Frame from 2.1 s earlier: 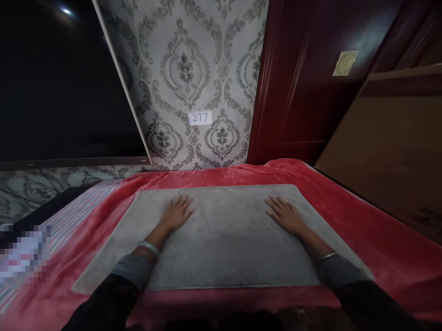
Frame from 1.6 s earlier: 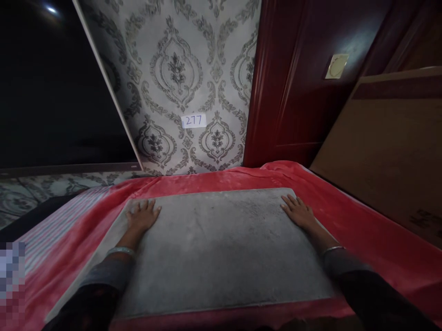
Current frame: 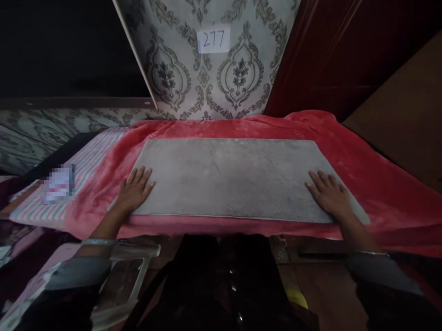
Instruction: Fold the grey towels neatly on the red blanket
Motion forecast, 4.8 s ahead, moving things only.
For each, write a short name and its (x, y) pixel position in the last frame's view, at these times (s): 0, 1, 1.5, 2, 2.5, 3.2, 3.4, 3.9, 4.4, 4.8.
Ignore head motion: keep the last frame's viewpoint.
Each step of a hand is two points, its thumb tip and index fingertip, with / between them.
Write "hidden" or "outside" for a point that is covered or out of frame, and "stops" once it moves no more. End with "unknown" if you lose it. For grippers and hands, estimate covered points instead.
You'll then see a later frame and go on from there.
left hand: (152, 181)/(150, 169) (214, 205)/(217, 193) (237, 210)/(241, 203) (250, 209)/(252, 204) (228, 207)/(230, 202) (167, 212)/(170, 215) (170, 205)/(171, 197) (148, 198)/(149, 190) (136, 201)/(139, 197) (186, 217)/(185, 206)
right hand: (306, 182)/(308, 172) (261, 203)/(249, 195) (290, 206)/(278, 198) (312, 200)/(302, 192) (280, 207)/(270, 202) (265, 209)/(260, 209) (264, 210)/(260, 210) (263, 211)/(260, 210) (251, 204)/(247, 202) (221, 218)/(218, 201)

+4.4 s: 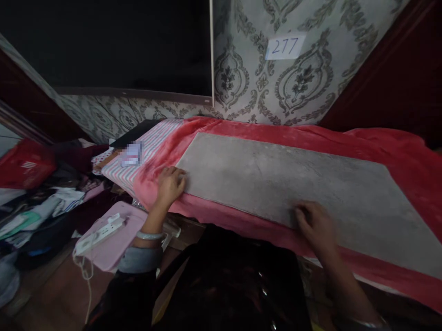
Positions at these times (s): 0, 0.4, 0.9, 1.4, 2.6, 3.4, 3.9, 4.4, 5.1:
left hand: (187, 178)/(188, 176) (225, 204)/(225, 194) (225, 202)/(224, 200) (232, 192)/(232, 186) (211, 153)/(208, 146) (200, 141)/(192, 139) (261, 146)/(258, 138) (267, 144)/(262, 136) (276, 151)/(268, 142)
right hand: (294, 210)/(289, 207) (258, 214)/(258, 198) (260, 213)/(262, 215) (281, 206)/(278, 199) (347, 185)/(352, 176) (346, 172)/(350, 166) (299, 153)/(301, 147) (322, 156)/(321, 150) (322, 157)/(322, 151)

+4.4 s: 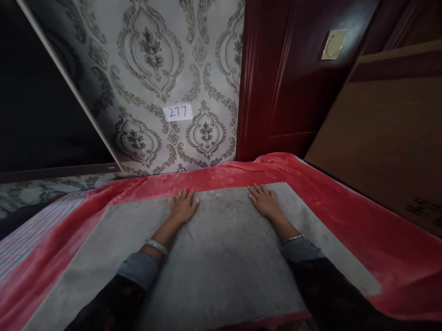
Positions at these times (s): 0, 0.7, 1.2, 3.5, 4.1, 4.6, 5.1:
grey towel: (211, 245) (211, 245) (211, 245) (211, 245) (211, 259) (237, 237) (238, 239)
left hand: (199, 199)/(194, 190) (209, 204)/(201, 195) unknown
right hand: (250, 194)/(248, 186) (250, 195)/(249, 187) (250, 194)/(249, 185) (316, 235)/(316, 221) (315, 235)/(315, 222) (318, 237)/(317, 223) (248, 237)/(247, 222)

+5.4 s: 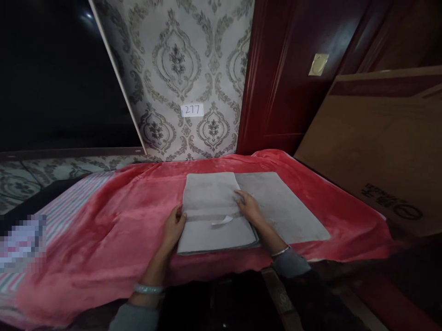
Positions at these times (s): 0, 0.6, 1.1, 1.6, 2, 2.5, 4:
left hand: (185, 213)/(183, 205) (188, 214)/(182, 206) (188, 217)/(184, 206) (188, 219)/(187, 206) (192, 220)/(188, 206) (188, 221)/(188, 207) (207, 185)/(205, 178)
right hand: (238, 203)/(233, 191) (239, 205)/(236, 193) (238, 192)/(230, 184) (240, 199)/(239, 189) (237, 204)/(237, 192) (222, 216)/(223, 201) (213, 186)/(214, 178)

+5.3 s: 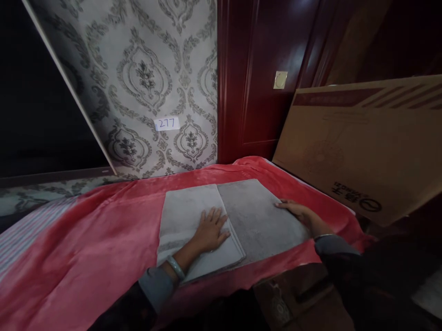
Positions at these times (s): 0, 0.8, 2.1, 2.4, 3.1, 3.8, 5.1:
grey towel: (224, 221) (200, 231) (204, 228) (204, 228) (202, 230) stops
left hand: (229, 235)/(227, 217) (190, 208)/(191, 209) unknown

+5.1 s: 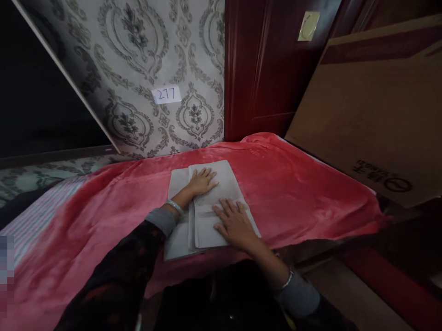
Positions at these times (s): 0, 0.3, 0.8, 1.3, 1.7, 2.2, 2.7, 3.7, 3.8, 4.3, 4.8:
grey towel: (207, 203) (207, 203) (207, 203) (207, 203) (207, 203) (204, 207) (205, 206) (187, 212) (182, 199) (187, 197) (194, 199)
left hand: (216, 182)/(215, 171) (210, 184)/(208, 173) (209, 186)/(205, 175) (208, 231)/(208, 209) (203, 235)/(205, 216) (212, 249)/(214, 226) (202, 239)/(213, 221) (148, 217)/(158, 219) (141, 191)/(139, 192) (182, 149)/(184, 136) (192, 194)/(192, 183)
right hand: (212, 226)/(211, 207) (198, 237)/(195, 216) (214, 259)/(205, 237) (228, 228)/(226, 211) (236, 233)/(233, 214) (244, 220)/(247, 203) (254, 222)/(243, 205) (226, 211)/(223, 198) (221, 216)/(220, 207) (219, 205)/(218, 208) (223, 208)/(222, 206)

